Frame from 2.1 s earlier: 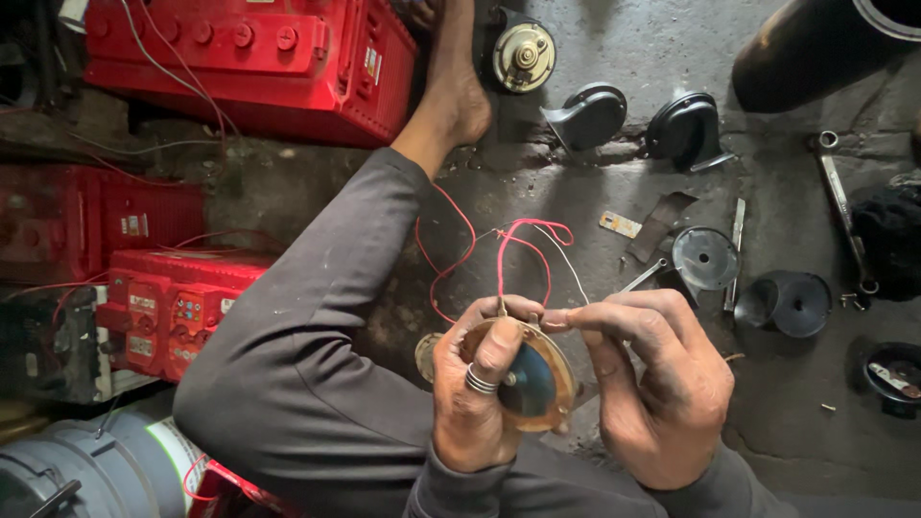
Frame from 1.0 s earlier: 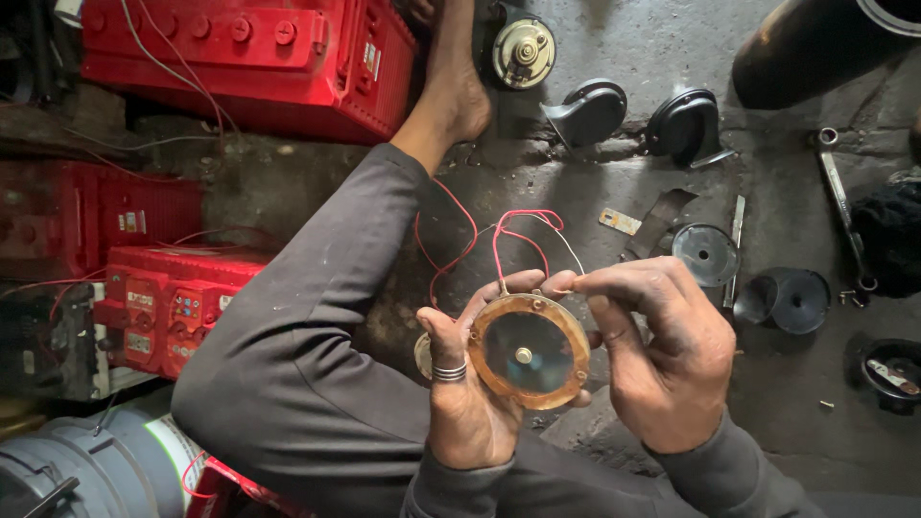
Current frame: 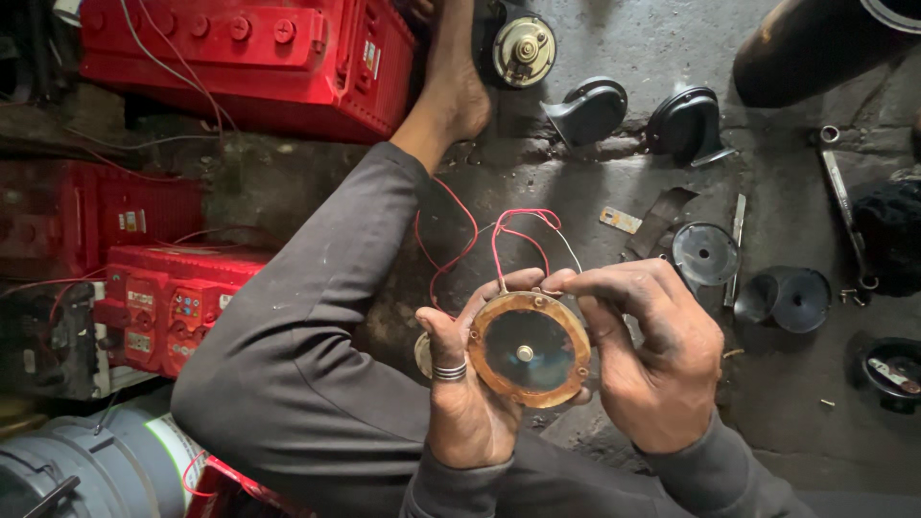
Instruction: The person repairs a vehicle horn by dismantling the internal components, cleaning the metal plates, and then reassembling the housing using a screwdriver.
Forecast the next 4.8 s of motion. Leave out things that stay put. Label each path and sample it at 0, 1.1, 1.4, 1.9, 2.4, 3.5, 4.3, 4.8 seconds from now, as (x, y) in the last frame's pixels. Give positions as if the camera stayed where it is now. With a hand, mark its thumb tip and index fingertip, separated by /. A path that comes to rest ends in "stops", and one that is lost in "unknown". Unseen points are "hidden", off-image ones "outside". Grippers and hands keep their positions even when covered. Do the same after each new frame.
brown-rimmed diaphragm disc: (528, 350) (466, 319) (423, 330) (440, 336) (537, 282) hidden hidden (726, 322)
grey-faced snail horn housing: (704, 256) (704, 256) (704, 256) (704, 256) (722, 271) (545, 315) (661, 283) (543, 368)
black snail horn housing: (787, 299) (778, 294) (765, 300) (809, 297) stops
short red lead wire: (508, 213) (424, 209) (400, 223) (420, 225) (468, 208) (527, 199) (546, 199) (601, 228)
thin grey wire: (567, 245) (556, 266) stops
left hand: (458, 1)/(499, 3) (483, 45)/outside (479, 42)/outside (479, 38)/outside (456, 38)/outside (412, 27)/(398, 1) (394, 24)/(393, 13) (480, 44)/(406, 15)
right hand: (584, 296)/(576, 279) (802, 280)/(825, 295) (808, 283)/(828, 298) (718, 255)/(762, 239) (746, 265)/(763, 245) (689, 324)/(681, 263) (669, 338)/(711, 238) (668, 427)/(756, 253)

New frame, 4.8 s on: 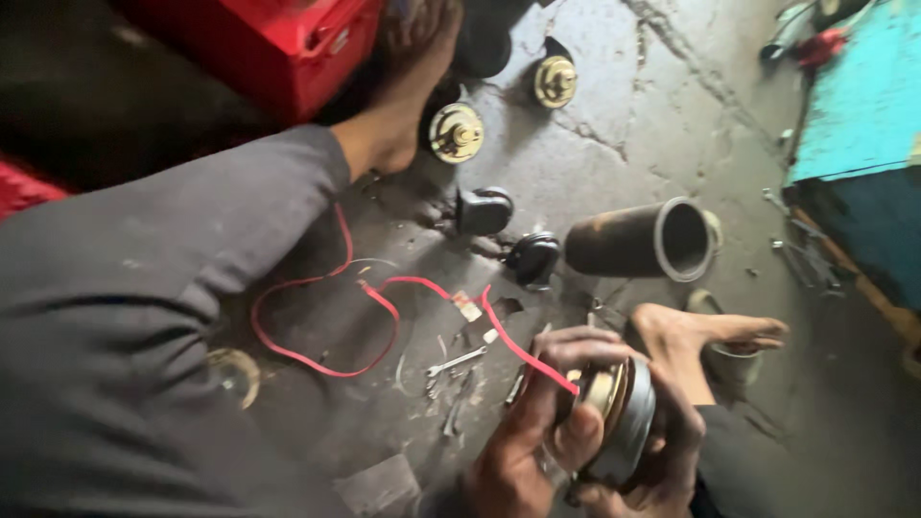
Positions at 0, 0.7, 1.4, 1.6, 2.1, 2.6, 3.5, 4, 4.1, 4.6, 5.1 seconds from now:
brown-rimmed diaphragm disc: (616, 410) (600, 385) (610, 379) (616, 385) (615, 391) (638, 418) hidden hidden hidden hidden hidden
brass horn body with coil: (590, 407) (573, 393) (586, 387) (590, 392) (593, 398) (614, 419) (631, 422) (623, 411) (620, 405) (613, 403) (653, 428)
grey-faced snail horn housing: (633, 424) (631, 422) (639, 415) (644, 419) (645, 420) (663, 431) (662, 446) (651, 436) (647, 432) (656, 405) (696, 409)
short red lead wire: (486, 299) (469, 296) (483, 291) (488, 290) (491, 291) (498, 286) (490, 299) (499, 302) (496, 298) (498, 295) (532, 307)
left hand: (488, 102)/(429, 18) (487, 52)/(455, 10) (481, 62)/(451, 26) (477, 59)/(448, 26) (487, 73)/(465, 49) (591, 393)/(613, 320) (589, 418)/(624, 372) (611, 416)/(628, 379) (609, 410)/(623, 373) (619, 430)/(599, 336) (654, 465)/(613, 360)
right hand: (572, 485)/(660, 371) (668, 380)/(634, 353) (652, 426)/(663, 386) (660, 426)/(673, 391) (660, 436)/(672, 404) (678, 443)/(693, 425) (711, 456)/(699, 403) (681, 458)/(686, 428) (663, 457)/(671, 428) (605, 437)/(648, 352) (626, 430)/(668, 407)

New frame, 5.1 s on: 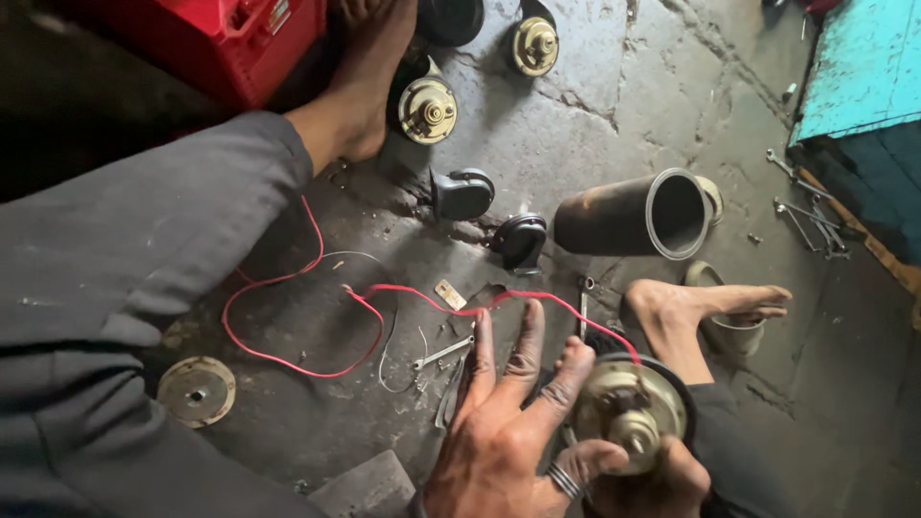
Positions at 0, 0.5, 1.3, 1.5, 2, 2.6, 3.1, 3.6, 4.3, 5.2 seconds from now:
brass horn body with coil: (629, 417) (609, 391) (608, 389) (606, 382) (614, 398) (609, 396) (621, 400) (486, 305) (485, 265) (478, 252)
grey-faced snail horn housing: (673, 396) (574, 396) (592, 459) (582, 451) (582, 449) (577, 446) (585, 452) (485, 354) (439, 317) (406, 310)
short red lead wire: (504, 296) (510, 283) (517, 272) (517, 266) (531, 279) (522, 287) (530, 272) (469, 230) (454, 210) (444, 224)
thin grey wire: (394, 311) (394, 311) (394, 311) (394, 311) (394, 311) (394, 311) (394, 311) (394, 311) hidden (332, 288)
left hand: (620, 463)/(578, 353) (570, 405)/(562, 336) (567, 403)/(584, 356) (565, 400)/(582, 350) (569, 419)/(581, 359) (570, 412)/(574, 341) (559, 391)/(577, 340) (445, 287)/(483, 288) (413, 270)/(411, 273) (366, 294)/(367, 289)
right hand: (601, 422)/(645, 394) (603, 425)/(644, 389) (672, 402)/(684, 351) (594, 451)/(675, 369) (587, 453)/(655, 380) (582, 450)/(639, 373) (603, 443)/(661, 371) (484, 324)/(507, 287) (516, 259)/(491, 251) (431, 274)/(422, 252)

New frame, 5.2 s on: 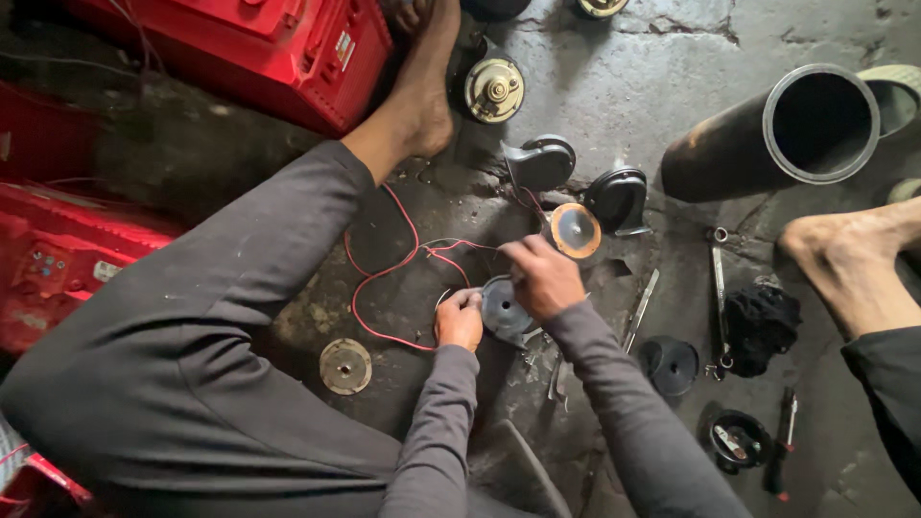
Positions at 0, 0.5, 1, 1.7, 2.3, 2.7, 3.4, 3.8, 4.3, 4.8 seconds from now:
brown-rimmed diaphragm disc: (574, 230) (574, 230) (574, 230) (574, 230) (564, 219) (600, 249) (695, 368) (734, 417) stops
grey-faced snail horn housing: (505, 308) (507, 348) (502, 332) stops
black snail horn housing: (668, 366) (668, 366) (668, 366) (668, 366) (668, 366) (668, 366) (668, 366) (648, 367) (668, 380) (662, 400)
red-handled screwdriver: (786, 443) (786, 443) (786, 443) (786, 443) (786, 443) (786, 443) (786, 443) (786, 443) (786, 443) (761, 445)
thin grey wire: (443, 295) (457, 304) (450, 286) (437, 256) (447, 246) (456, 244) (456, 241) (461, 244) (452, 240) (442, 236)
left hand: (476, 296)/(478, 290) (488, 322)/(491, 313) (492, 295)/(486, 291) (498, 279)/(498, 275) (512, 261)/(516, 260) (530, 268)/(535, 266) (526, 259)/(531, 256) (538, 264)/(542, 262) (531, 260)/(537, 259) (495, 235)/(506, 231)
right hand: (520, 270)/(506, 250) (502, 267)/(496, 247) (564, 308)/(572, 305) (542, 320)/(549, 315) (548, 220)/(596, 213) (576, 252)/(632, 235) (733, 390)/(788, 404) (620, 354)/(678, 334) (654, 376)/(692, 357) (704, 350)/(733, 357)

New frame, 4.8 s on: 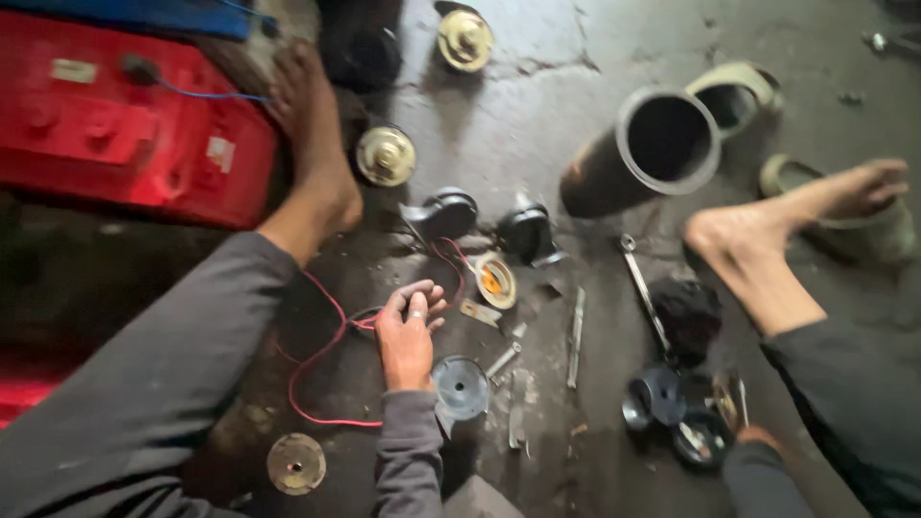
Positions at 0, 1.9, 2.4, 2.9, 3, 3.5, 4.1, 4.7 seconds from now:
red-handled screwdriver: (745, 417) hidden hidden hidden (598, 321) (687, 401) (643, 482) (273, 492)
black round horn: (366, 56) (405, 79) (410, 103) stops
brass-backed snail horn: (463, 39) (463, 39) (463, 39) (482, 36) (484, 15) (565, 249) (580, 421) (227, 447)
long looped red wire: (309, 417) (309, 417) (309, 417) (309, 417) (309, 417) (309, 417) (309, 417) (399, 390)
thin grey wire: (366, 312) hidden hidden hidden hidden hidden hidden (418, 305)
left hand: (419, 295)/(430, 287) (408, 90)/(402, 43) (443, 49)/(429, 1) (481, 62)/(499, 22) (493, 48)/(492, 1) (558, 236)/(551, 204) (592, 419)/(588, 385) (249, 420)/(227, 390)

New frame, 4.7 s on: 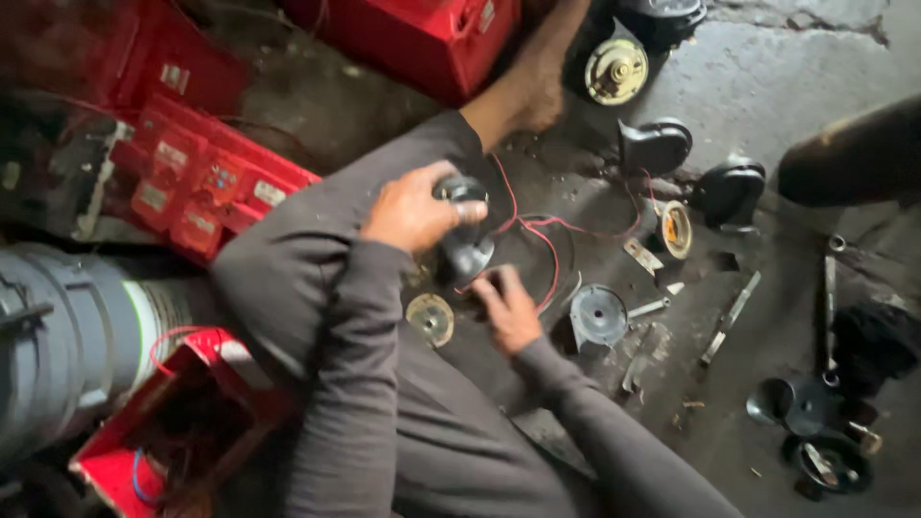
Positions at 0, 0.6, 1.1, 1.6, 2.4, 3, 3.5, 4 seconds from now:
red-handled screwdriver: (479, 282) (497, 206) (510, 198) (572, 316) (560, 293) (567, 288) (570, 272) hidden
brass-backed snail horn: (462, 227) (460, 228) (517, 294) (516, 287) (516, 280) (517, 280) (525, 282) hidden
long looped red wire: (550, 281) (582, 229) (566, 201) (535, 238) (535, 238) (535, 238) (535, 238) hidden
left hand: (482, 216)/(464, 190) (483, 220)/(473, 191) (531, 297)/(520, 263) (533, 289)/(530, 264) (546, 275)/(530, 257) (548, 274)/(531, 257) (546, 275)/(527, 244) (542, 150)/(586, 23)
right hand: (481, 281)/(481, 281) (503, 215)/(513, 210) (511, 202)/(520, 198) (572, 317)/(575, 323) (561, 291)/(563, 303) (570, 290)/(570, 313) (572, 301)/(580, 282) outside

